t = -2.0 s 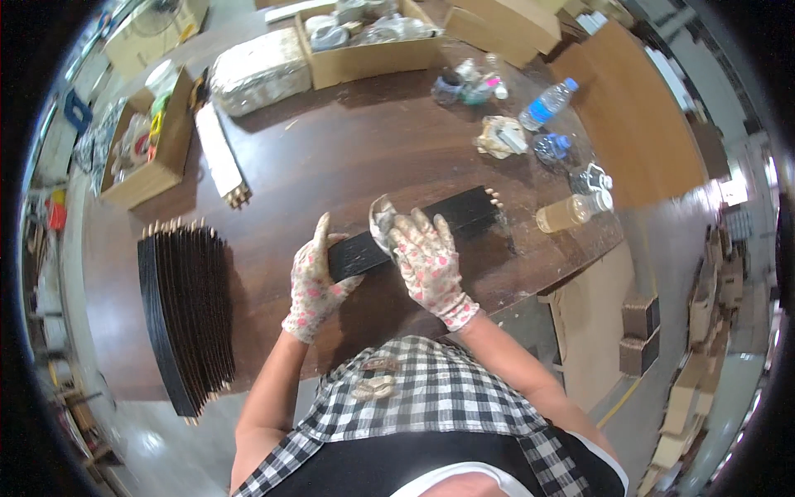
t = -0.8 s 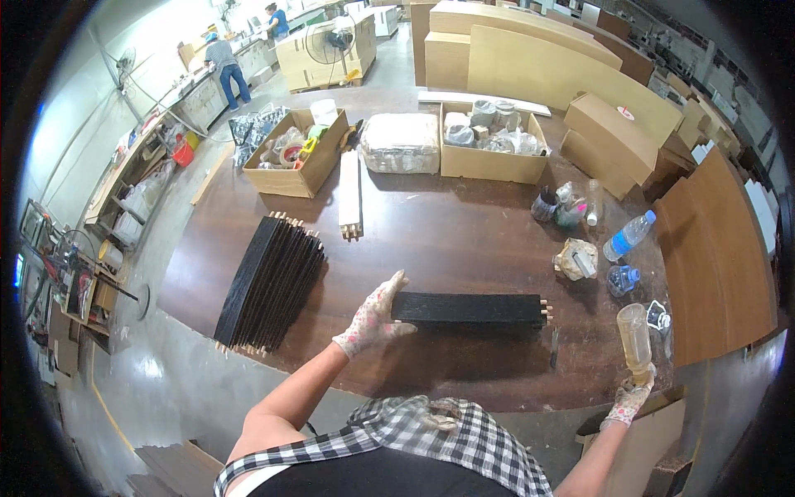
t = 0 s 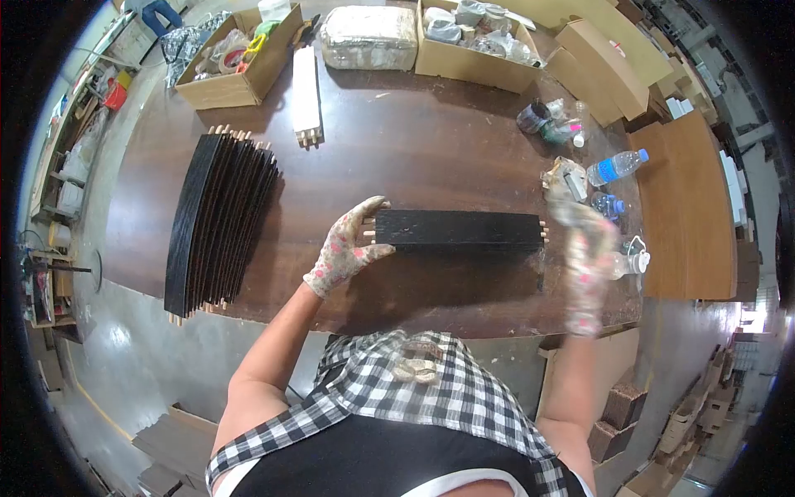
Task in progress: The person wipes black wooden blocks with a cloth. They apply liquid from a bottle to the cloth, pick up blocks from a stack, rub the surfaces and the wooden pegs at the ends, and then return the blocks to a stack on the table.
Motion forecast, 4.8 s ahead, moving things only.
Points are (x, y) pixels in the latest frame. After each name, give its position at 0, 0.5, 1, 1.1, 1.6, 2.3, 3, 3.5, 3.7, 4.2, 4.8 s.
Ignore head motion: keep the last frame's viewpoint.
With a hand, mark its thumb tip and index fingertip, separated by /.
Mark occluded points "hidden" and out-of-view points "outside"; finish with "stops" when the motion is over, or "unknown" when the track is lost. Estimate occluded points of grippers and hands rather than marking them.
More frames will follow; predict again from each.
stained wiping cloth: (565, 205) (403, 219) (476, 210) (401, 218) (431, 202) (421, 207) (417, 193) (535, 213) (566, 261) (520, 268) (470, 213)
black wooden slat with pegs: (458, 227) (465, 232) (466, 235) (474, 235) (465, 232) (471, 231) (470, 233) (457, 233) (468, 231) (493, 229) (486, 232)
left hand: (396, 252)/(383, 197) (401, 252)/(395, 209) (406, 258)/(405, 215) (403, 253)/(401, 212) (400, 256)/(395, 209) (407, 254)/(400, 207) (408, 251)/(402, 204) (402, 251)/(395, 207) (395, 253)/(384, 191) (427, 239)/(446, 187) (419, 245)/(430, 191)
right hand: (574, 226)/(580, 212) (419, 238)/(422, 234) (460, 243)/(461, 226) (417, 244)/(418, 222) (442, 229)/(451, 195) (414, 239)/(422, 240) (410, 220)/(415, 215) (518, 229)/(521, 232) (573, 243)/(574, 243) (557, 230)/(557, 235) (440, 236)/(445, 215)

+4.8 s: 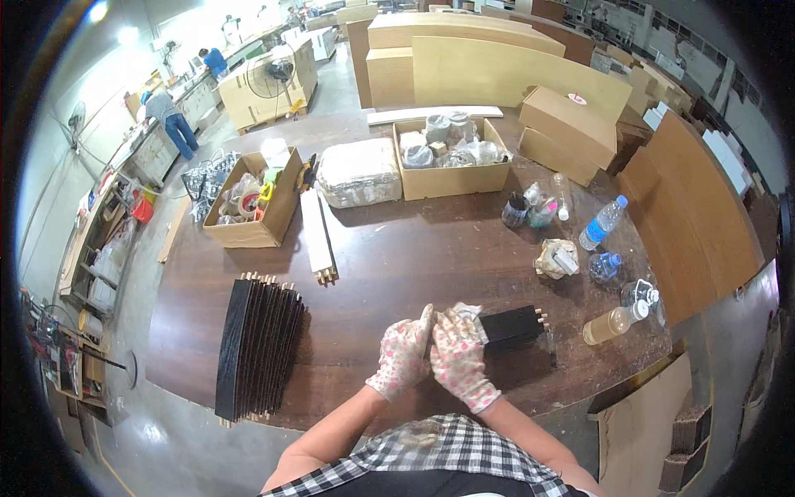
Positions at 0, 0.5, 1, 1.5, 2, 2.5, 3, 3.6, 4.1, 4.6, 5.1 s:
stained wiping cloth: (466, 317) (511, 300) (560, 306) (456, 315) (452, 264) (462, 322) (511, 285) (505, 312) (437, 315) (558, 376) (561, 366)
black wooden slat with pegs: (484, 329) (474, 332) (482, 326) (468, 278) (450, 293) (446, 275) (312, 310) (233, 329) (226, 337) stops
black wooden slat with pegs: hidden hidden hidden (455, 339) (455, 339) (455, 339) (455, 339) (455, 339) (483, 329) (479, 329) (476, 326)
thin metal scraper blade: (553, 349) (553, 349) (553, 349) (553, 349) (553, 349) (553, 349) (553, 349) (553, 349) (553, 349) (553, 349) (566, 335)
left hand: (429, 352)/(428, 307) (437, 357)/(430, 306) (442, 351)/(449, 309) (441, 322)/(451, 294) (425, 317)/(438, 291) (432, 319)/(396, 262) (309, 368)/(279, 325) (242, 363)/(212, 333) (426, 354)/(417, 318) (422, 355)/(416, 321) (436, 360)/(437, 337)
right hand: (445, 342)/(445, 324) (518, 296)/(515, 283) (567, 296)/(563, 286) (456, 329)/(457, 303) (453, 291)/(444, 266) (465, 339)/(455, 321) (522, 284)/(512, 267) (522, 305)/(510, 288) (440, 326)/(435, 309) (552, 355)/(561, 360) (562, 352)/(563, 352)

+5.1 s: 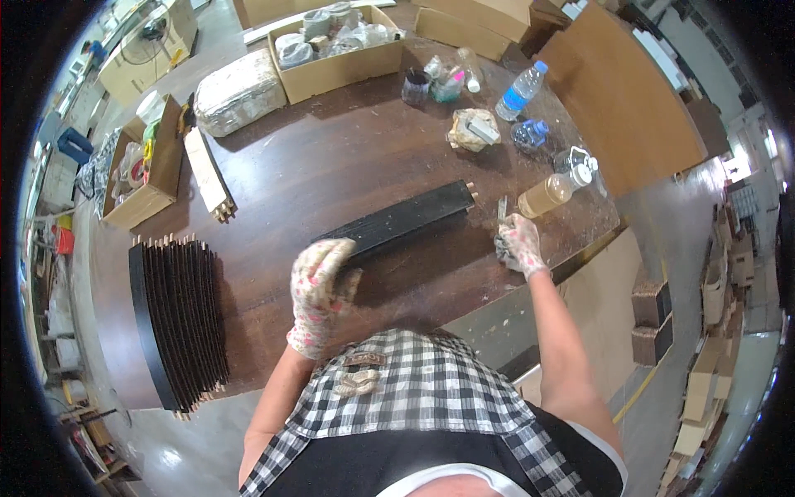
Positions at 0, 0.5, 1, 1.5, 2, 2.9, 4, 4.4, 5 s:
stained wiping cloth: (503, 246) (421, 298) (411, 289) (402, 279) (393, 270) (484, 221) (501, 230) (506, 234) (575, 169)
black wooden slat with pegs: (396, 217) (396, 217) (412, 214) (415, 216) (417, 215) (404, 227) (418, 223) (407, 221) (392, 221)
thin metal scraper blade: (502, 211) (387, 258) (337, 240) (322, 252) (347, 231) (468, 177) (343, 237) (500, 189) (489, 240)
left hand: (356, 268)/(347, 241) (387, 266)/(377, 240) (353, 267)/(307, 215) (358, 263)/(303, 214) (362, 268)/(305, 217) (343, 272)/(305, 228) (349, 269)/(306, 222) (347, 266)/(302, 218) (336, 269)/(295, 223)
right hand: (501, 230)/(502, 230) (409, 268)/(410, 260) (369, 233)/(379, 238) (346, 255)/(355, 254) (370, 238)/(378, 242) (476, 186)/(481, 191) (358, 245)/(365, 246) (495, 200)/(504, 205) (570, 163)/(586, 158)

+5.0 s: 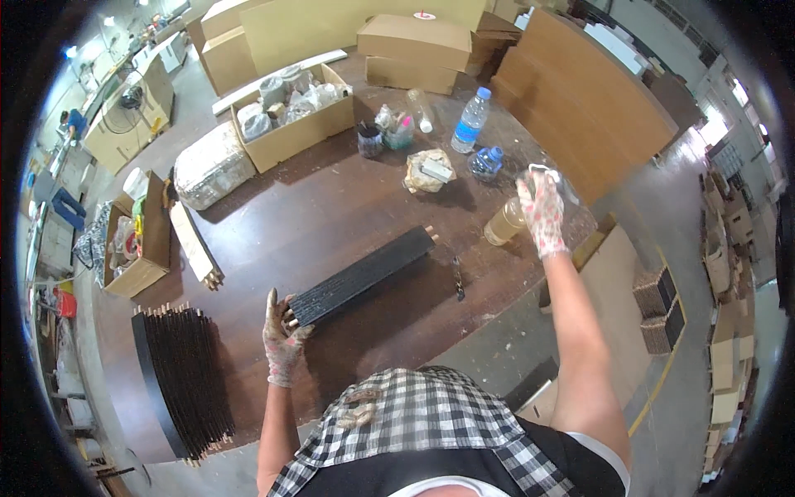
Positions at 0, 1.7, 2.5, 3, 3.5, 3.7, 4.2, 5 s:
stained wiping cloth: (529, 186) (329, 279) (362, 248) (374, 257) (323, 273) (338, 278) (327, 270) (367, 266)
left hand: (312, 327)/(272, 288) (321, 315)/(270, 285) (323, 325)/(278, 288) (332, 321)/(284, 281) stops
right hand: (523, 182)/(539, 172) (318, 309)/(309, 283) (352, 272)/(352, 247) (363, 275)/(362, 272) (320, 301)/(317, 296) (335, 293)/(330, 289) (339, 303)/(324, 297) (373, 286)/(358, 280)

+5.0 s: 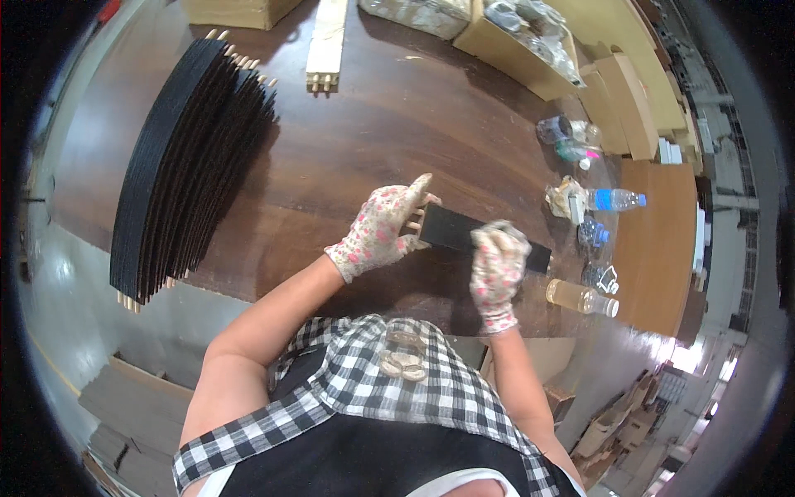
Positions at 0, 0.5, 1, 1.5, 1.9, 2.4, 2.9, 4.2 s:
stained wiping cloth: (499, 231) (512, 234) (591, 323) (603, 319) (572, 340) (604, 297) (492, 225) (454, 211)
black wooden slat with pegs: (482, 237) (470, 230) (490, 241) (490, 241) (490, 241) (490, 241) (490, 241) (501, 248)
left hand: (424, 244)/(436, 173) (411, 235)/(417, 164) (524, 290)/(559, 251) (552, 309)/(572, 284) (563, 302)/(577, 297) (559, 303)/(578, 268) (438, 254)/(428, 172) (431, 242)/(429, 169)
right hand: (483, 248)/(481, 233) (500, 248)/(510, 237) (594, 329)/(599, 322) (598, 324)/(604, 319) (575, 348)/(576, 340) (606, 303)/(614, 294) (493, 247)/(499, 229) (447, 242)/(440, 225)

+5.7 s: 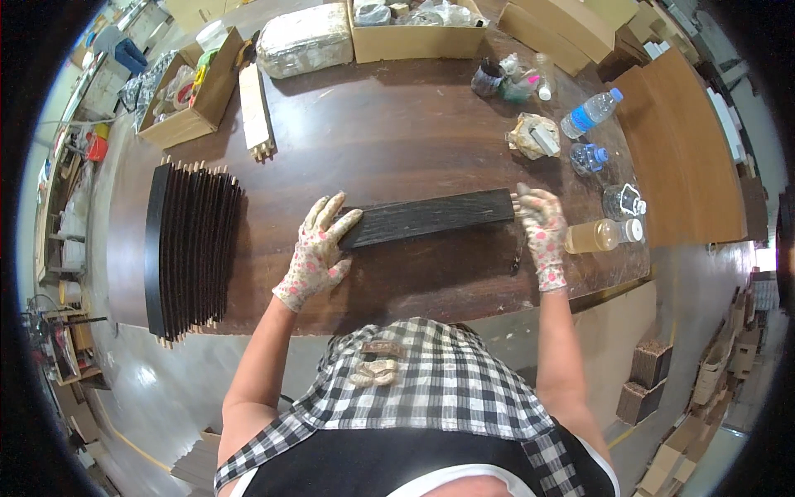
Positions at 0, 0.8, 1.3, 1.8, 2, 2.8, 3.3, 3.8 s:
stained wiping cloth: (525, 203) (434, 207) (541, 199) (374, 202) (361, 210) (547, 215) (473, 208) (456, 197)
left hand: (346, 255)/(356, 216) (370, 246)/(334, 186) (365, 248)/(326, 187) (371, 247)/(329, 187) (374, 247)/(334, 187) (362, 247)/(334, 181) (398, 240)/(401, 197) (399, 243)/(396, 179)
right hand: (530, 207)/(530, 196) (425, 230)/(426, 197) (546, 204)/(545, 188) (373, 227)/(366, 222) (368, 234)/(364, 229) (543, 211)/(543, 208) (476, 212)/(479, 211) (448, 211)/(448, 207)

